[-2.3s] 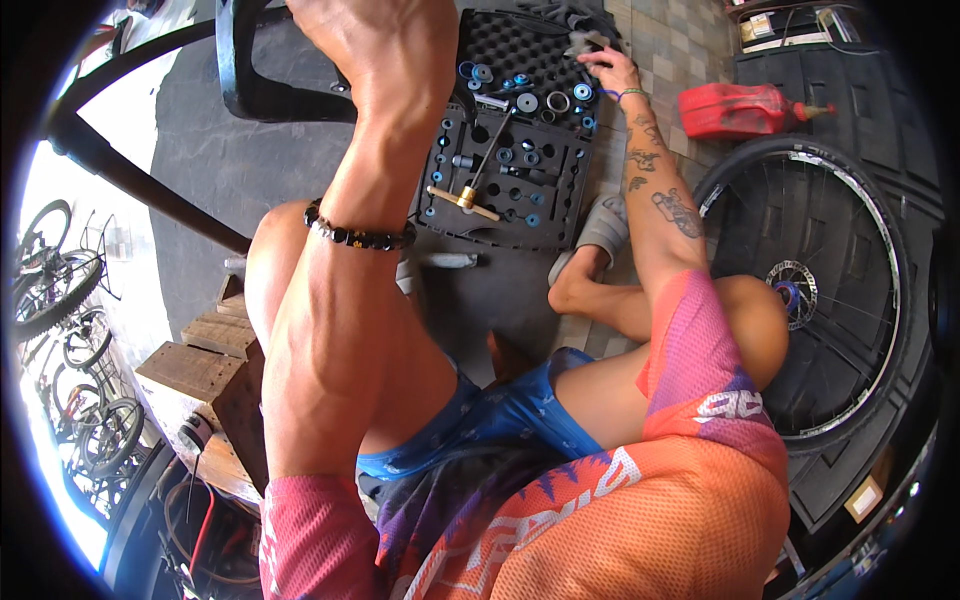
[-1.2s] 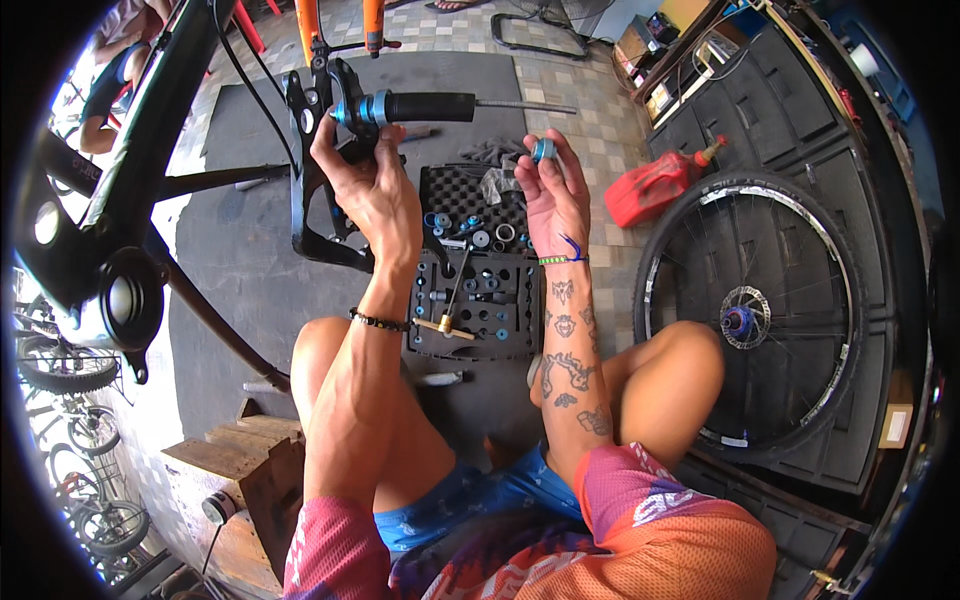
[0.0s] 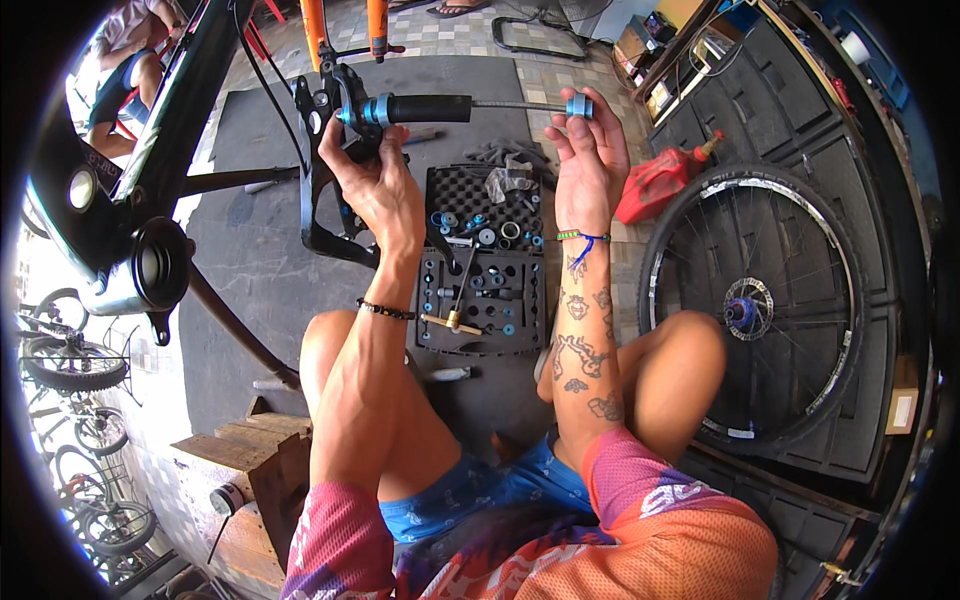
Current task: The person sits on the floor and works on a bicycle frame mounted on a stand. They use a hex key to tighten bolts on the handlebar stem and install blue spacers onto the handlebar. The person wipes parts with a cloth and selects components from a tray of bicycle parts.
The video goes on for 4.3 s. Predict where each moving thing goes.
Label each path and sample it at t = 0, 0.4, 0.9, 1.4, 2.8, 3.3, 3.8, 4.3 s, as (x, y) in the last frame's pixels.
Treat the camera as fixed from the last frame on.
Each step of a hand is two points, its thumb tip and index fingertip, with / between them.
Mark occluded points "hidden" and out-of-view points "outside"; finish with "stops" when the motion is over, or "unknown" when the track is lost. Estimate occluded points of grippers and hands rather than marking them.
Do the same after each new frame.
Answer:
blue and silver round spacer: (579, 106) (575, 106) (494, 108) (494, 104) (527, 104) (525, 105) (527, 105) (595, 118)
right hand: (574, 118)/(585, 90) (571, 117)/(577, 90) (492, 123)/(496, 89) (484, 119)/(493, 83) (514, 134)/(543, 87) (528, 125)/(505, 109) (524, 115)/(537, 78) (602, 130)/(606, 104)

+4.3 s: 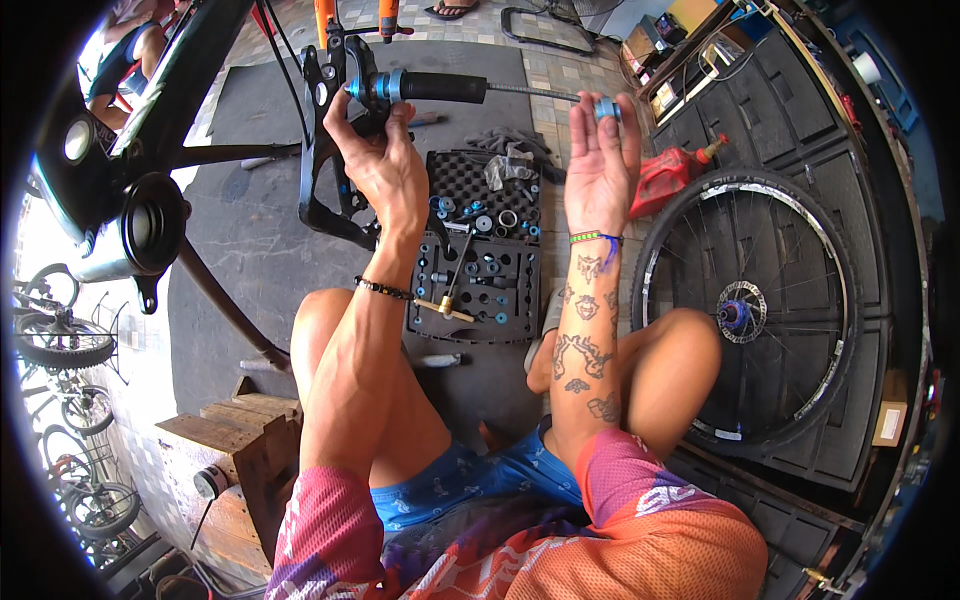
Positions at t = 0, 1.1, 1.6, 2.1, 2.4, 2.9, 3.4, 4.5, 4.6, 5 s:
blue and silver round spacer: (606, 109) (500, 98) (500, 88) (494, 94) (495, 103) (484, 111) (491, 88) (487, 89) (490, 83) (483, 96)
left hand: (398, 104)/(352, 91) (404, 112)/(361, 92) (414, 110)/(367, 93) (410, 109)/(362, 89) (409, 108)/(359, 89) (405, 108)/(354, 90) (412, 109)/(361, 85) (430, 102)/(381, 83) (427, 102)/(378, 82) (393, 104)/(347, 84)
right hand: (612, 122)/(618, 97) (511, 111)/(518, 88) (522, 103)/(528, 76) (524, 100)/(523, 70) (522, 109)/(519, 83) (505, 121)/(511, 97) (538, 88)/(527, 72) (549, 78)/(549, 71) (547, 76)/(545, 68) (510, 152)/(510, 138)

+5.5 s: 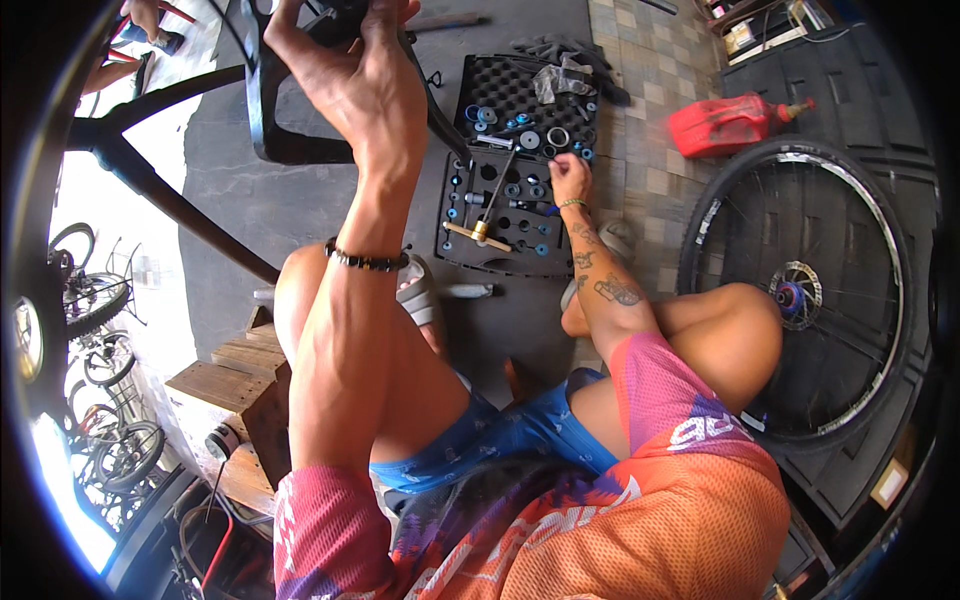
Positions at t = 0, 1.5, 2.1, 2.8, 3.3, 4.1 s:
silver cylindrical press handle: hidden (725, 41) (658, 14) (649, 22) (661, 32) (690, 49)
left hand: outside outside outside (425, 6)/outside (440, 3)/outside (457, 9)/outside
right hand: (549, 163)/(556, 158) (729, 47)/(761, 39) (710, 19)/(678, 38) (683, 27)/(664, 41) (671, 28)/(673, 41) (671, 41)/(677, 36)

